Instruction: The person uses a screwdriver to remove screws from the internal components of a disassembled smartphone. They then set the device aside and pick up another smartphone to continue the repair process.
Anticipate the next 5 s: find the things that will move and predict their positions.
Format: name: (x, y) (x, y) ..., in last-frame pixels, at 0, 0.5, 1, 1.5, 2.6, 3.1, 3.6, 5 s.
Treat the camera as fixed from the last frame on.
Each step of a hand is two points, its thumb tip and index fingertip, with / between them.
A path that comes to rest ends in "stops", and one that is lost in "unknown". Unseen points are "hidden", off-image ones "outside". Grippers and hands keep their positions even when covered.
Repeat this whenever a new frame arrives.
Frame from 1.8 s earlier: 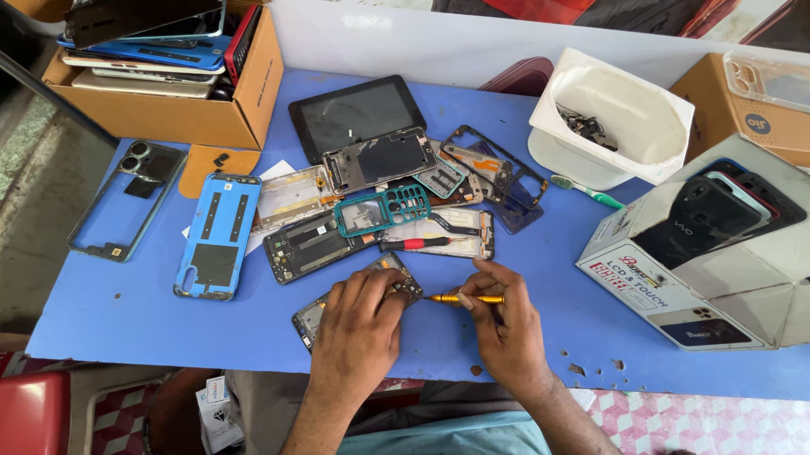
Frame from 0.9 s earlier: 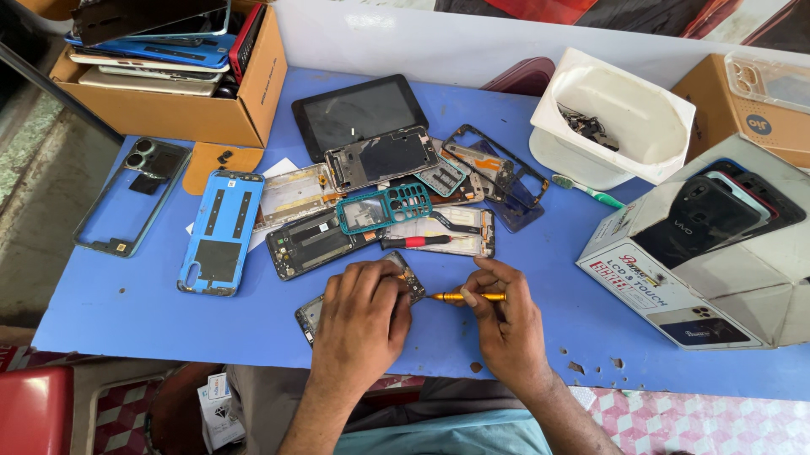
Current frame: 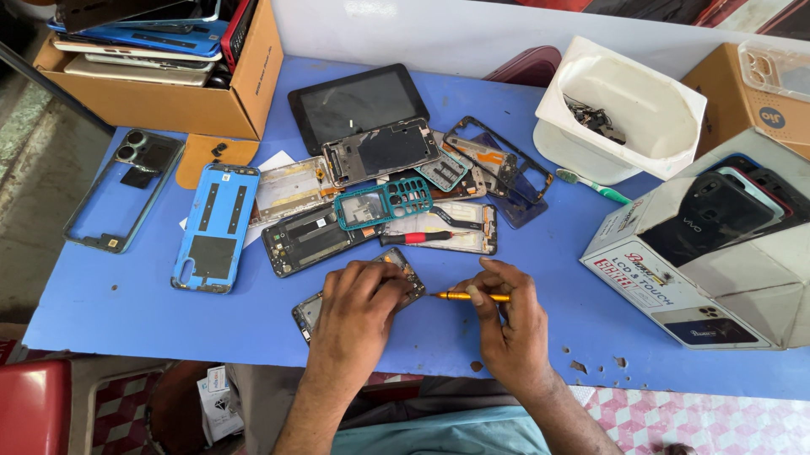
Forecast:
gold precision screwdriver: (473, 296) (471, 301) (480, 299) (484, 298) (491, 296) (491, 301) (478, 303) (490, 285)
opened phone chassis with orange flex cable: (358, 297) (357, 300) (361, 299) (362, 299) (377, 298) stops
left hand: (396, 303)/(404, 288) (398, 304)/(409, 292) (413, 306)/(421, 295) (416, 303)/(425, 291) (412, 279)/(408, 255) (381, 292)/(381, 280) (310, 279)/(308, 266) (338, 280)/(333, 274)
right hand: (476, 289)/(487, 263) (475, 293)/(487, 267) (487, 287)/(500, 265) (488, 288)/(501, 265) (489, 287)/(510, 262) (490, 292)/(513, 267) (484, 294)/(504, 270) (497, 278)/(533, 243)

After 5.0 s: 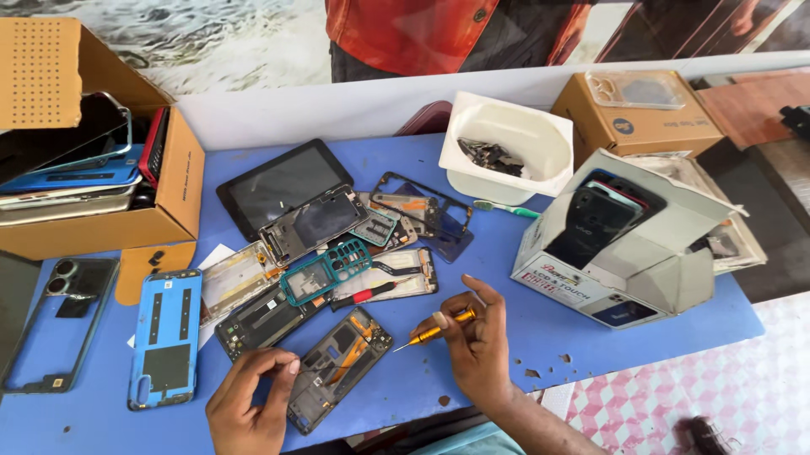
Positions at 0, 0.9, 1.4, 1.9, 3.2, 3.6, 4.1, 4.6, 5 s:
gold precision screwdriver: (437, 329) (402, 320) (361, 310) (324, 301) (466, 162) (391, 241) (359, 300) (392, 299) (394, 293)
opened phone chassis with orange flex cable: (337, 368) (337, 368) (337, 368) (337, 368) (337, 368) (318, 373) (322, 371) (324, 369) (333, 345)
left hand: (293, 361)/(287, 356) (325, 315)/(326, 302) unknown
right hand: (441, 320)/(464, 281) (401, 356)/(362, 334) unknown

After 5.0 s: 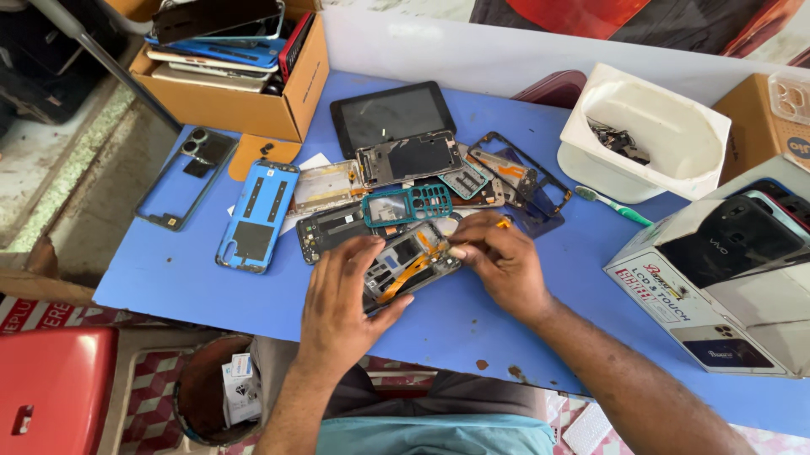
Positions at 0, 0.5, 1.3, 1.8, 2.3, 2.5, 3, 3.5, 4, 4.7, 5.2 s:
gold precision screwdriver: (481, 234) (498, 219) (487, 173) (484, 178) (481, 185) (481, 189) (486, 189) (498, 188) (500, 187) (499, 193) (489, 190)
opened phone chassis with orange flex cable: (405, 265) (426, 236) (407, 195) (400, 217) (395, 230) (392, 231) (391, 226) (391, 228) (390, 230) (390, 238) (389, 239)
left hand: (406, 300)/(378, 241) (446, 271)/(418, 237) (420, 135)/(434, 117) (416, 160)/(434, 154) (419, 177)/(443, 163) (415, 179)/(443, 163) (418, 174)/(440, 164) (421, 171)/(441, 165) (423, 175)/(444, 172) (427, 183)/(446, 183) (427, 185)/(446, 190)
right hand: (457, 249)/(458, 240) (475, 227)/(474, 217) (491, 173)/(499, 158) (476, 182)/(490, 171) (481, 184)/(480, 181) (482, 188)/(479, 185) (477, 190)/(486, 178) (494, 193)/(497, 179) (493, 194)/(496, 176) (494, 194)/(495, 182) (483, 192)/(481, 181)

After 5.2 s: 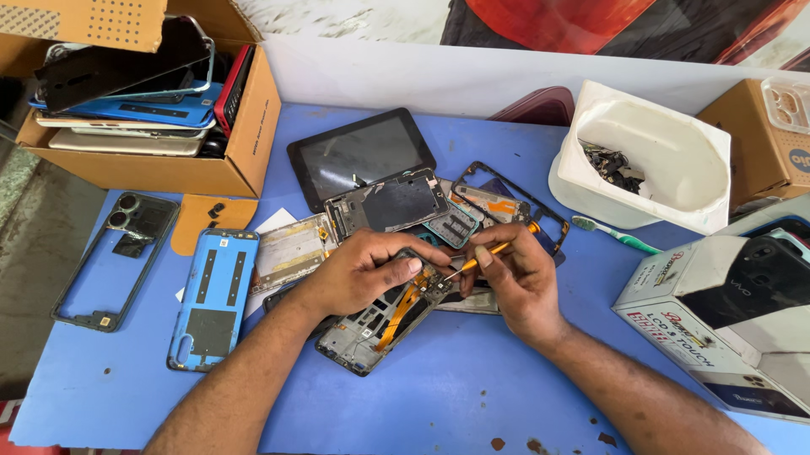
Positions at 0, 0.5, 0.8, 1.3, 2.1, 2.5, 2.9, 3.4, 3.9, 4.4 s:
gold precision screwdriver: (489, 253) (492, 277) (490, 262) (491, 265) (486, 279) (478, 255) (470, 250) (472, 254) (462, 274) (464, 271)
opened phone chassis with orange flex cable: (382, 313) (382, 301) (381, 296) (381, 296) (386, 289) stops
left hand: (420, 266)/(441, 261) (412, 245)/(435, 237) (407, 243)/(427, 235) (407, 242)/(429, 232) (403, 236)/(422, 229) (396, 234)/(418, 228) (396, 227)/(415, 221) (406, 231)/(422, 225) (402, 235)/(419, 230) (404, 236)/(419, 233)
right hand: (483, 256)/(478, 243) (469, 271)/(477, 263) (477, 262)/(480, 255) (475, 263)/(484, 256) (462, 273)/(468, 265) (466, 256)/(466, 247) (465, 257)/(461, 244) (467, 261)/(477, 247) (456, 277)/(459, 270) (461, 276)/(474, 273)

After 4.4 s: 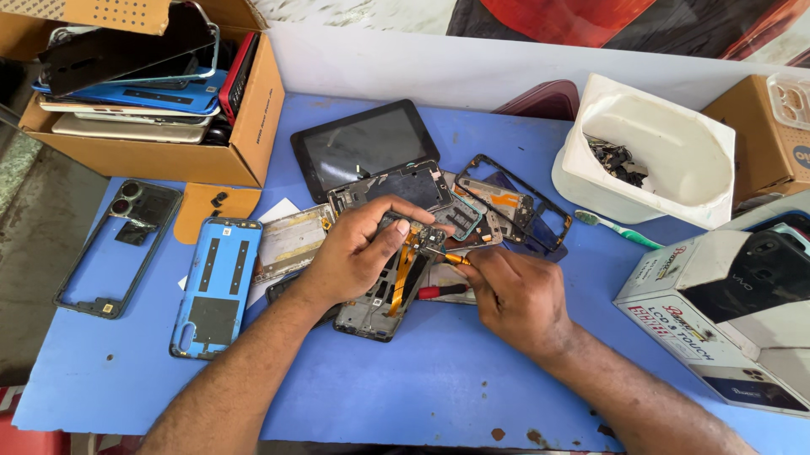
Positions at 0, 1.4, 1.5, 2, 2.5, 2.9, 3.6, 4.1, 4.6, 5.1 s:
gold precision screwdriver: (466, 263) (463, 267) (465, 266) (467, 264) (465, 264) (483, 249) (478, 270) (470, 261) (464, 264) (471, 274)
opened phone chassis with orange flex cable: (386, 281) (384, 283) (385, 283) (387, 280) (388, 279) (387, 276) (388, 288) (390, 294) (394, 311) (390, 319)
left hand: (407, 227)/(422, 225) (410, 227)/(427, 225) (409, 226)/(427, 226) (410, 226)/(428, 222) (409, 224)/(428, 219) (405, 218)/(422, 213) (416, 232)/(437, 223) (423, 240)/(445, 225) (429, 254)/(446, 245) (427, 262)/(444, 253)
right hand: (463, 268)/(476, 264) (456, 268)/(457, 272) (463, 268)/(469, 268) (461, 267)/(468, 261) (462, 267)/(464, 262) (475, 252)/(484, 244) (461, 262)/(462, 242) (466, 276)/(462, 251) (470, 289)/(461, 265) (469, 284)/(471, 270)

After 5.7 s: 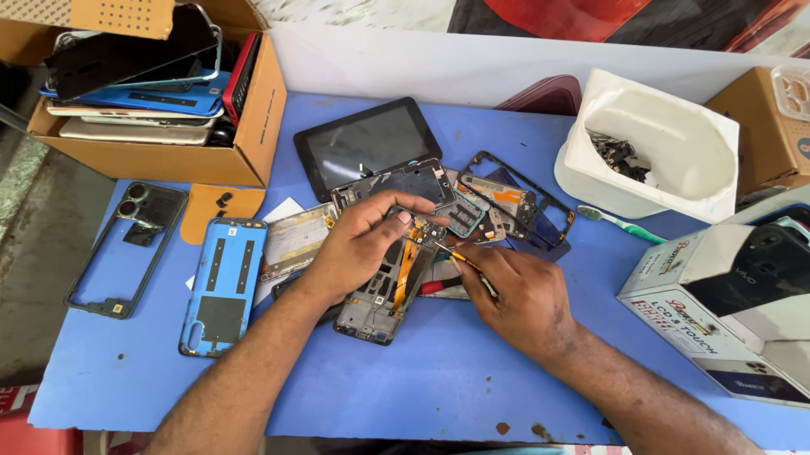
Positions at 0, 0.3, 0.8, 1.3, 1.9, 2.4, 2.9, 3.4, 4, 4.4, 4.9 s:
gold precision screwdriver: (473, 268) (467, 260) (474, 253) (480, 253) (493, 260) (487, 257) (496, 253) (483, 251) (480, 257) (489, 261) (491, 260)
opened phone chassis with orange flex cable: (387, 278) (391, 269) (441, 275) (447, 279) (451, 277) (451, 282) (457, 295) (440, 281) (446, 272) (453, 279) (453, 277)
left hand: (411, 216)/(434, 209) (413, 217)/(429, 207) (424, 237)/(420, 218) (427, 242)/(444, 205) (430, 244)/(448, 209) (428, 245)/(448, 210) (438, 256)/(458, 227) (424, 239)/(439, 207) (439, 263)/(432, 231) (435, 260)/(433, 230) (433, 260)/(436, 228)
right hand: (459, 267)/(463, 249) (460, 257)/(465, 248) (471, 260)/(471, 236) (471, 253)/(477, 243) (475, 255)/(481, 242) (480, 258)/(488, 257) (481, 249)/(488, 237) (473, 254)/(481, 245) (468, 259)/(479, 255) (472, 258)/(483, 245) (472, 255)/(485, 248)

